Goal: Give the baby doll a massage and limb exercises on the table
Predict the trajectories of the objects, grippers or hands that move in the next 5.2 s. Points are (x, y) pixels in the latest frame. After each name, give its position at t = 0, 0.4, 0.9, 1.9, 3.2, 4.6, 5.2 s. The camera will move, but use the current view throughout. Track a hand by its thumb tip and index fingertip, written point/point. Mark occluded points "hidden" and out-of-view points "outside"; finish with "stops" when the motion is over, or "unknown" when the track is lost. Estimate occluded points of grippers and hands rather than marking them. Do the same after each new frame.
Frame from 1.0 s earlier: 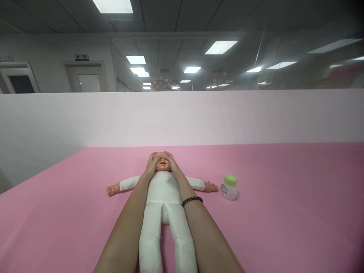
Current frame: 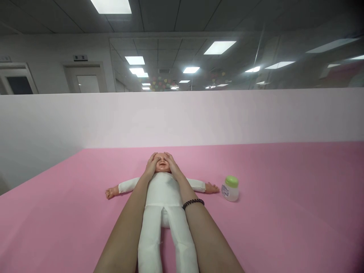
left hand: (159, 157)/(159, 154) (160, 158)/(159, 153) (159, 157)/(159, 153) (160, 158)/(158, 153) (159, 157)/(159, 153) (162, 167)/(156, 153) (162, 168)/(156, 153)

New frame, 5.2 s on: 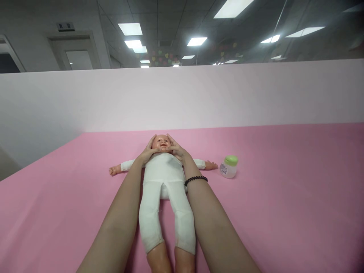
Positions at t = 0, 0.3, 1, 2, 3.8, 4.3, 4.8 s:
small clear bottle with green lid: (229, 167) (229, 167) (229, 167) (229, 167) (209, 178) (207, 180) (213, 182)
left hand: (162, 149)/(156, 135) (164, 150)/(156, 136) (164, 150)/(156, 135) (162, 150)/(156, 135) (193, 146)/(199, 154) unknown

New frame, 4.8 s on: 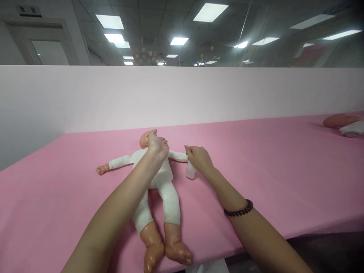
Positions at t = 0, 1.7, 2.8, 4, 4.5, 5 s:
small clear bottle with green lid: (191, 168) (217, 163) stops

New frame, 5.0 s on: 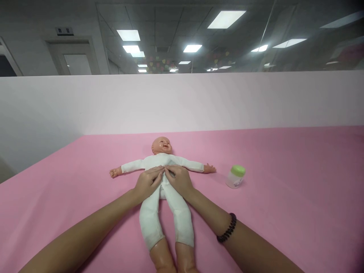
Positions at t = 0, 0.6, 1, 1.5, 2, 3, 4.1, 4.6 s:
left hand: (162, 174)/(168, 170) (157, 168)/(155, 165) (161, 171)/(166, 169) (158, 169)/(156, 159) (161, 172)/(167, 167) (160, 173)/(166, 165) (154, 170)/(157, 160) (134, 168)/(132, 162)
right hand: (166, 169)/(161, 169) (167, 168)/(171, 163) (166, 170)/(161, 167) (166, 168)/(172, 159) (165, 170)/(160, 165) (165, 172)/(159, 164) (172, 166)/(173, 157) (192, 166)/(196, 159)

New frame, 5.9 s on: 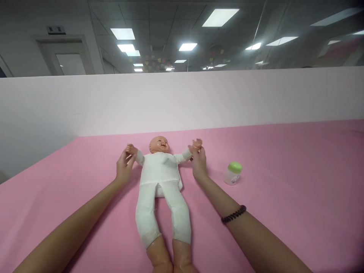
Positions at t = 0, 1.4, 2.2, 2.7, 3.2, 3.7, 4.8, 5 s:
left hand: (135, 156)/(134, 151) (125, 157)/(122, 156) (133, 156)/(129, 152) (123, 160)/(121, 159) (152, 169)/(157, 164) (133, 154)/(129, 151) (151, 169)/(154, 164) (150, 168)/(151, 161)
right hand: (191, 149)/(192, 145) (200, 149)/(202, 148) (194, 148)/(195, 145) (205, 155)/(205, 155) (166, 173)/(162, 166) (188, 149)/(189, 145) (170, 171)/(165, 167) (171, 169)/(167, 164)

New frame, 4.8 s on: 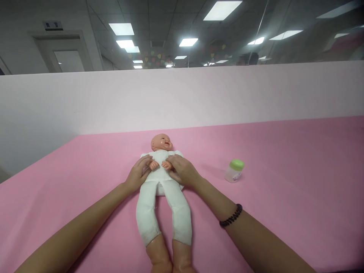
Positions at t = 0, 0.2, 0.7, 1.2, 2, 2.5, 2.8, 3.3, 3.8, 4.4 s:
left hand: (151, 168)/(154, 162) (151, 166)/(152, 160) (122, 161)/(120, 160) (133, 155)/(130, 151) unknown
right hand: (170, 170)/(165, 165) (171, 167)/(167, 162) (209, 154)/(209, 154) (196, 144)/(196, 142) (203, 149)/(205, 149) (205, 151)/(208, 150) (169, 169)/(165, 166) (187, 149)/(188, 147) (207, 155)/(210, 155) (168, 167)/(164, 164)

